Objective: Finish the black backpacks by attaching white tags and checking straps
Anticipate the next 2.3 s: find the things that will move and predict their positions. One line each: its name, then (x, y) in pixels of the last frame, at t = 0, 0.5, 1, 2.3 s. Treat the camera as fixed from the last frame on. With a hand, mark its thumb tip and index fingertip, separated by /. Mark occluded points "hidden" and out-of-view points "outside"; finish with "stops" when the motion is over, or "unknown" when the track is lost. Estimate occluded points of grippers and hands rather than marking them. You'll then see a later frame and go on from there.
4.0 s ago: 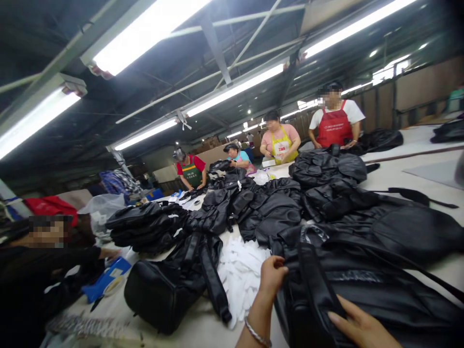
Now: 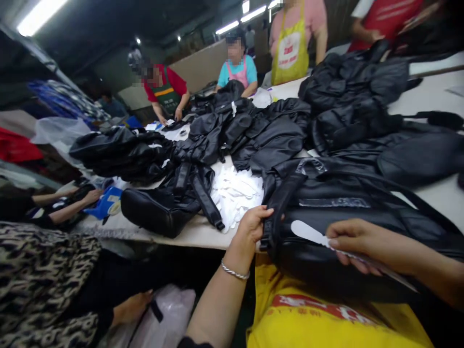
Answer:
black leather backpack: (352, 217) (372, 228) (361, 225) (348, 226)
long white tag: (337, 247) (298, 234) (293, 235) (265, 217)
left hand: (275, 213)/(275, 210) (275, 213)/(269, 202) (275, 215)/(256, 202) (269, 220)/(269, 216)
right hand: (327, 243)/(333, 249) (270, 215)/(271, 217) (275, 219)/(278, 219) (272, 220)/(270, 219)

